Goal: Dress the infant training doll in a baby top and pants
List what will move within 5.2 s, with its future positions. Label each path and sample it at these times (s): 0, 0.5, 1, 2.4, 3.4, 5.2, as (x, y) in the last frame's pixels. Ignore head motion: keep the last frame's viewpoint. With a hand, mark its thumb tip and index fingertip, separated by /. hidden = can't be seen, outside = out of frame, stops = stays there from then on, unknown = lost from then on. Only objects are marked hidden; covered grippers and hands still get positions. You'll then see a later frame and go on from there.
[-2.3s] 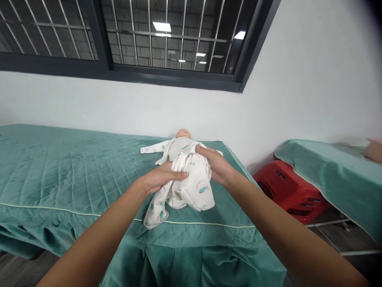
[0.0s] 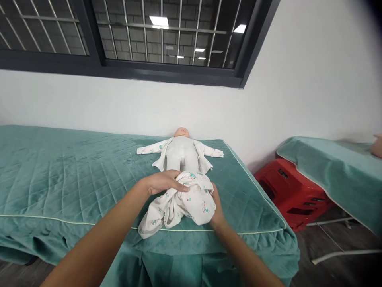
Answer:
white printed baby pants: (184, 199) (182, 184) (187, 179) (179, 176) stops
left hand: (191, 190)/(196, 184) (190, 168)/(192, 163) (190, 161)/(196, 158) (179, 164)/(181, 164) (176, 159)/(179, 158) (177, 158)/(177, 157)
right hand: (201, 189)/(202, 184) (202, 171)/(201, 168) (202, 168)/(201, 166) (191, 151)/(190, 156) (185, 156)/(181, 155) (179, 156)/(178, 157)

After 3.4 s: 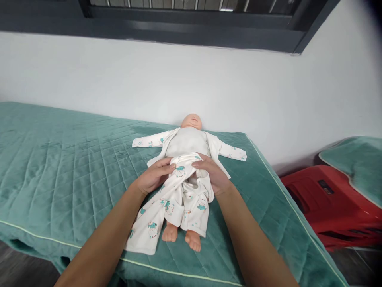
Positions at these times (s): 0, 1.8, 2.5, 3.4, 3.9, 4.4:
white printed baby pants: (179, 194) (178, 191) (182, 192) (183, 210) (190, 231) (180, 237)
left hand: (177, 166)/(182, 161) (178, 164)/(180, 160) (181, 182)/(185, 170) (175, 187)/(181, 182) (172, 249)/(168, 238) (152, 247)/(151, 241)
right hand: (191, 163)/(186, 159) (181, 161)/(181, 161) unknown

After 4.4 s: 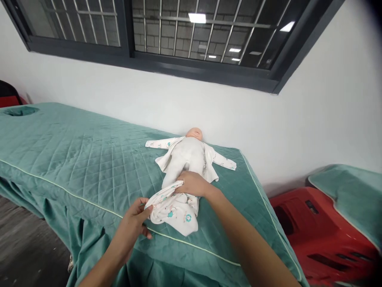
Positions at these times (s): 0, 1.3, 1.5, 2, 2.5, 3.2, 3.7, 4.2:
white printed baby pants: (175, 208) (172, 193) (173, 187) (178, 184) (180, 182) (182, 184) (182, 180) (184, 180)
left hand: (157, 204)/(155, 206) (161, 168)/(163, 168) (164, 162)/(167, 161) (168, 158)/(172, 156) (171, 158)/(173, 159) (180, 166)/(181, 165) (186, 152)/(183, 156) (179, 151)/(177, 154)
right hand: (172, 193)/(177, 190) (176, 182)/(175, 178) (178, 176)/(177, 174) (183, 168)/(184, 170) (185, 162)/(185, 167) (190, 166)/(190, 164) (194, 157)/(197, 156) (201, 157)/(201, 156)

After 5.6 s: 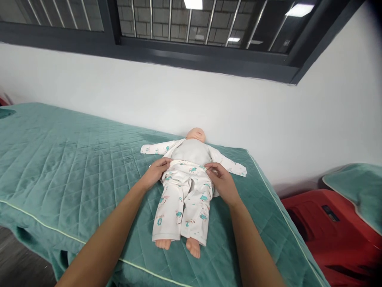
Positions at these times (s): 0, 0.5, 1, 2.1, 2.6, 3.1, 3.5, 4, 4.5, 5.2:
left hand: (172, 164)/(175, 164) (171, 172)/(171, 168) (171, 166)/(174, 163) (179, 168)/(184, 163) (174, 172)/(183, 163) (175, 169)/(181, 168) (175, 167)/(176, 167) (177, 168)/(182, 163) (178, 167)/(184, 161) (173, 164)/(174, 163)
right hand: (208, 170)/(206, 167) (209, 180)/(211, 179) (210, 173)/(216, 178) (205, 174)/(202, 169) (208, 175)/(205, 173) (208, 180)/(207, 180) (212, 176)/(211, 175) (207, 175)/(203, 168) (208, 173)/(203, 168) (212, 175)/(208, 172)

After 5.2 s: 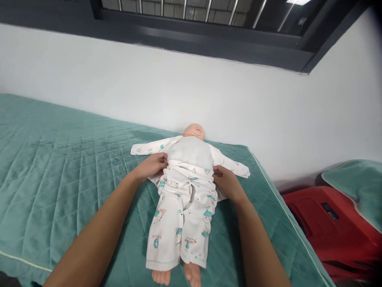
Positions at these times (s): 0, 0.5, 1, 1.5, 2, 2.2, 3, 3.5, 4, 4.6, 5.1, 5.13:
left hand: (168, 167)/(169, 165) (170, 163)/(168, 160) (173, 162)/(175, 159) (178, 167)/(175, 166) (176, 151)/(173, 153) (177, 148)/(173, 151) (173, 155)/(173, 155) (171, 163)/(172, 157) (169, 166)/(169, 162) (169, 159)/(167, 160) (170, 157)/(170, 158) (170, 157)/(170, 159)
right hand: (212, 177)/(208, 174) (209, 175)/(210, 170) (213, 171)/(215, 170) (207, 176)/(211, 173) (205, 162)/(211, 166) (204, 156)/(209, 161) (211, 161)/(214, 162) (209, 167)/(211, 165) (210, 170)/(212, 171) (211, 171)/(212, 171) (211, 170)/(209, 169) (211, 171)/(209, 169)

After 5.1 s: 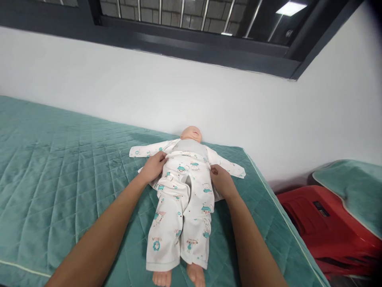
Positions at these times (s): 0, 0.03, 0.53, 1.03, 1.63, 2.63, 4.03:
left hand: (168, 158)/(169, 160) (169, 159)/(169, 160) (169, 168)/(173, 163) (169, 157)/(168, 163) (169, 161)/(171, 162) (167, 165)/(171, 165) (177, 163)/(176, 161)
right hand: (208, 171)/(207, 170) (208, 172)/(207, 170) (205, 175)/(203, 169) (208, 173)/(203, 169) (208, 172)/(205, 168) (207, 170)/(206, 169) (204, 167)/(199, 162)

